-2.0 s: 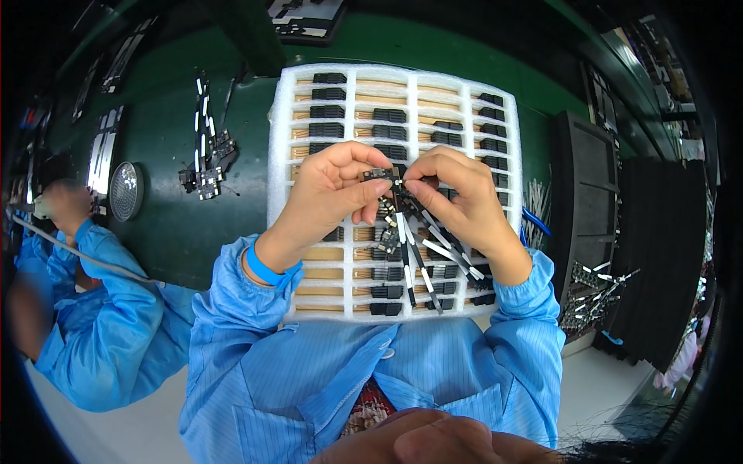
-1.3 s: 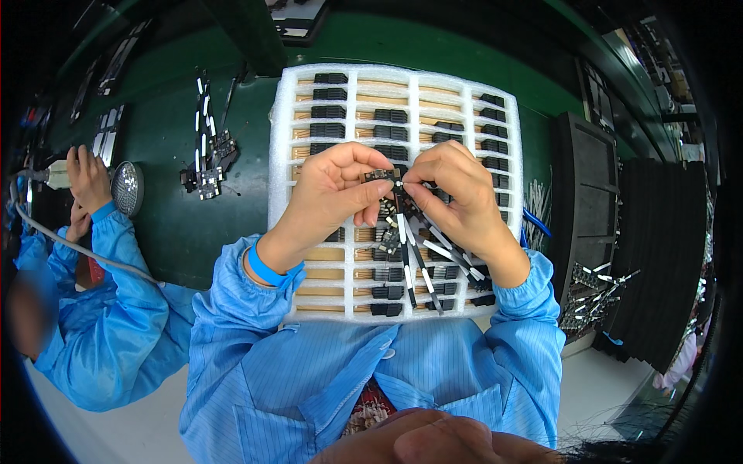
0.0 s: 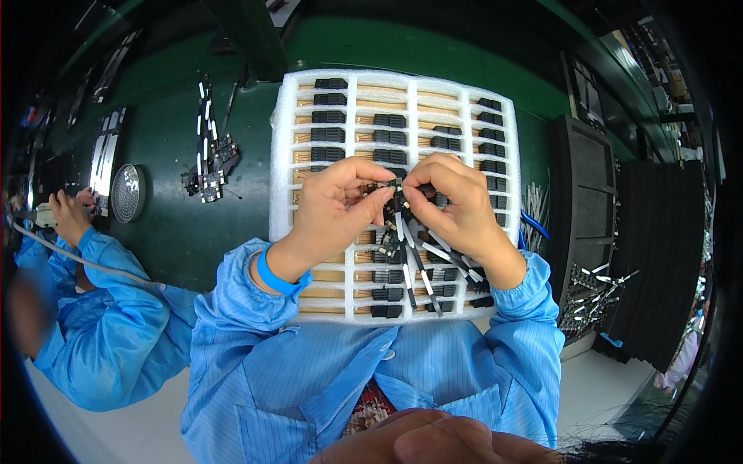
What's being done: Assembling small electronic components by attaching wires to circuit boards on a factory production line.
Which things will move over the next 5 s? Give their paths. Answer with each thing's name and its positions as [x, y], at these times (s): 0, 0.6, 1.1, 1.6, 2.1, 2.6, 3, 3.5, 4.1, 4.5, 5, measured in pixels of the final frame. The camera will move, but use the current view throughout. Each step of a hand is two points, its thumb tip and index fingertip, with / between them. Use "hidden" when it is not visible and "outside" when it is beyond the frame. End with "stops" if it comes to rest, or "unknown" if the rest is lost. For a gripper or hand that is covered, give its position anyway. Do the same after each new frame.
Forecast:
circuit board with ribbon cable: [395, 198] [391, 203] [390, 204] [655, 79] [618, 64] [557, 72] stops
circuit board with ribbon cable: hidden hidden hidden hidden hidden hidden [384, 194] [389, 196] [372, 196] [365, 209] [381, 206]
small black antenna with wire: hidden hidden hidden hidden hidden hidden hidden [444, 130] [444, 129] [452, 117] [429, 162]
left hand: [386, 196]/[390, 177] [383, 194]/[389, 185] [390, 202]/[394, 174] [376, 174]/[381, 152] [374, 183]/[380, 166] [373, 185]/[379, 170] [384, 190]/[379, 169] [381, 205]/[380, 185] [360, 199]/[380, 179] [349, 208]/[380, 198] [376, 202]/[394, 195]
right hand: [410, 194]/[415, 187] [406, 193]/[408, 190] [400, 194]/[398, 193] [612, 66]/[610, 64] [621, 75]/[621, 78] [587, 83]/[585, 79] [515, 319]/[524, 310] [453, 134]/[447, 124] [448, 128]/[447, 122] [448, 123]/[439, 112] [415, 167]/[408, 160]

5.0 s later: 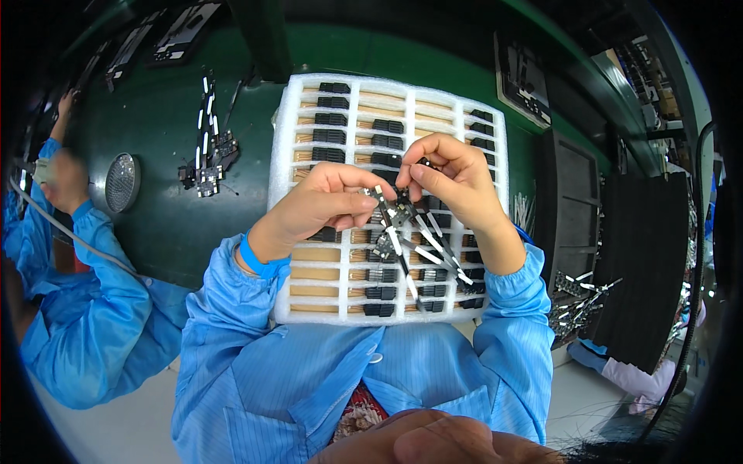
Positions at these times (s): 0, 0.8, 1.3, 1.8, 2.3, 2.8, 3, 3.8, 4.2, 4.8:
circuit board with ribbon cable: [380, 206] [381, 206] [380, 191] [382, 196] [384, 198] [387, 200] [387, 200] [385, 201] [371, 154] [380, 118]
small black antenna with wire: [427, 166] [420, 180] [419, 181] [416, 186] [416, 188] [418, 190] [419, 191] [418, 191] [399, 160] hidden
left hand: [376, 202]/[392, 197] [376, 192]/[392, 192] [374, 195]/[381, 163] [374, 194]/[387, 170] [375, 195]/[386, 171] [373, 199]/[385, 174] [373, 200]/[385, 177] [378, 196]/[391, 170] [359, 155]/[358, 135] [363, 112]/[365, 98]
right hand: [415, 170]/[408, 163] [402, 184]/[402, 175] [399, 186]/[402, 180] [396, 191]/[401, 184] [397, 192]/[400, 186] [398, 193]/[399, 186] [399, 194]/[399, 187] [398, 200]/[395, 189] [426, 175]/[415, 162] [467, 128]/[468, 118]

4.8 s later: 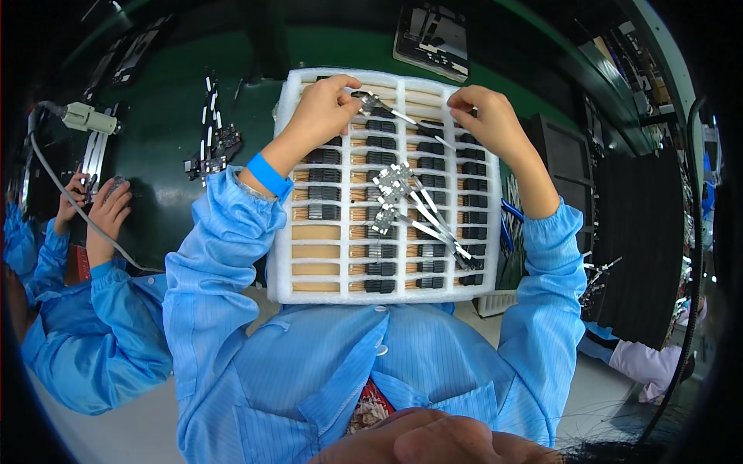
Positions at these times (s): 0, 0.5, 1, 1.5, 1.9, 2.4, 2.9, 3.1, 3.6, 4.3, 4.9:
circuit board with ribbon cable: [374, 104] [385, 105] [397, 74] [391, 59] [387, 80] stops
small black antenna with wire: hidden hidden hidden hidden hidden [428, 129] [432, 131] [438, 142] [444, 157] [442, 170] [446, 172]
left hand: [358, 102]/[360, 90] [373, 110]/[375, 90] [387, 77]/[383, 68] [384, 59]/[395, 49] [368, 91]/[365, 79] [361, 91]/[369, 76] [369, 111]/[370, 97] [381, 160]/[379, 143] [383, 185]/[378, 163] [388, 192]/[386, 170] [393, 182]/[391, 167]
right hand: [456, 112]/[456, 104] [431, 132]/[435, 124] [452, 88]/[452, 83] [442, 119]/[437, 113] [433, 125]/[430, 122] [433, 125]/[425, 115] [437, 132]/[428, 132] [433, 142]/[424, 141] [431, 157]/[432, 151] [430, 171]/[431, 165] [428, 172]/[432, 166]

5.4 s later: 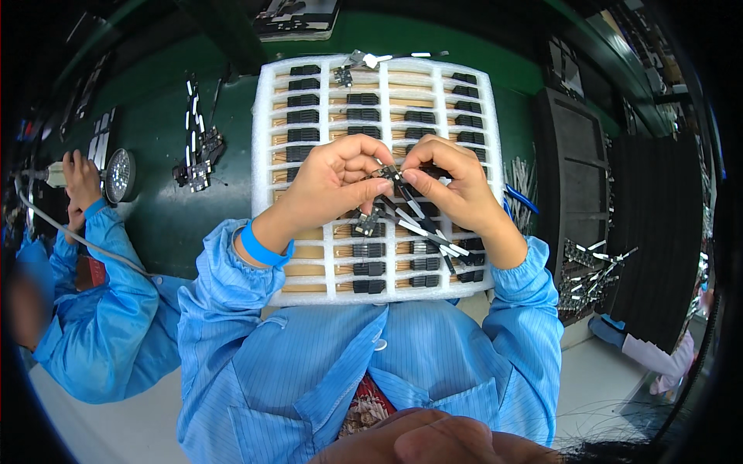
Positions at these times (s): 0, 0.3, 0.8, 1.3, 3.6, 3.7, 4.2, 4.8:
circuit board with ribbon cable: [394, 179] [393, 178] [394, 181] [396, 188] [389, 173] [391, 169] [362, 74] [348, 77]
small black antenna with wire: [432, 171] [431, 171] [432, 174] [430, 176] [422, 168] [415, 173] hidden hidden
left hand: [387, 185]/[390, 163] [385, 182]/[390, 161] [384, 183]/[387, 166] [388, 187]/[392, 175] [384, 172]/[385, 163] [387, 167]/[386, 157] [352, 76]/[349, 72] [346, 73]/[341, 64]
right hand: [408, 176]/[408, 169] [408, 178]/[409, 169] [407, 176]/[410, 169] [408, 179]/[414, 173] [404, 170]/[408, 164] [404, 165]/[408, 160] [450, 77]/[442, 68] [425, 103]/[423, 96]

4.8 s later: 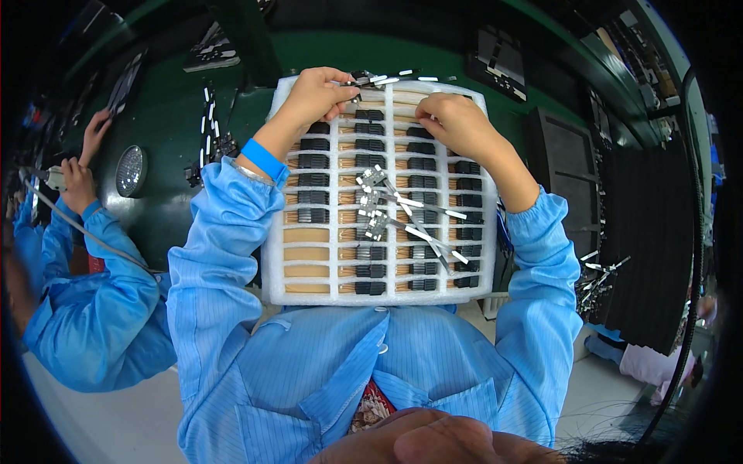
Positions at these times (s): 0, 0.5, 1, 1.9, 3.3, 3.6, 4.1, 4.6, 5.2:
circuit board with ribbon cable: [375, 180] [375, 180] [373, 178] [393, 173] [392, 182] [393, 182] [391, 189] [392, 193] [394, 182]
small black antenna with wire: hidden [417, 130] [428, 112] [437, 150] [429, 175] [433, 174] [432, 183] [427, 179] [432, 177]
left hand: [355, 91]/[351, 83] [332, 93]/[323, 72] [372, 188]/[364, 164] [390, 172]/[393, 168] [394, 185]/[399, 186] [393, 185]/[398, 186] [389, 180]/[396, 189] [392, 187]/[400, 189] [391, 188]/[394, 187]
right hand: [426, 121]/[424, 115] [418, 126]/[417, 121] [426, 120]/[422, 113] [415, 155]/[414, 149] [413, 184]/[411, 175] [411, 183]/[409, 175] [408, 184]/[406, 173] [411, 185]/[410, 177] [410, 181]/[413, 171]

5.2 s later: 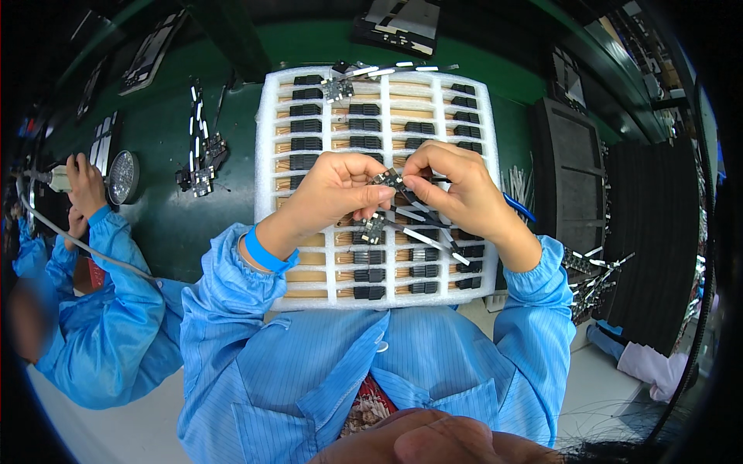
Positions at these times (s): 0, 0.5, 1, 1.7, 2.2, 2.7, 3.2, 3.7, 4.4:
circuit board with ribbon cable: [392, 183] [393, 184] [393, 184] [395, 185] [392, 184] [391, 186] [409, 97] outside [296, 1]
small black antenna with wire: [433, 179] [430, 179] [430, 180] [430, 182] [424, 185] [428, 179] [433, 124] hidden hidden
left hand: [389, 191]/[392, 189] [389, 190]/[390, 191] [390, 191]/[393, 189] [391, 192]/[390, 183] [390, 193]/[391, 182] [391, 195]/[392, 189] [383, 87]/[392, 90] outside [289, 18]/[278, 12]
right hand: [410, 183]/[413, 172] [410, 184]/[417, 177] [411, 184]/[416, 179] [415, 182]/[416, 178] [410, 184]/[414, 180] [410, 181]/[412, 177] [429, 166]/[408, 137] [462, 34]/[456, 23] [348, 82]/[330, 73]

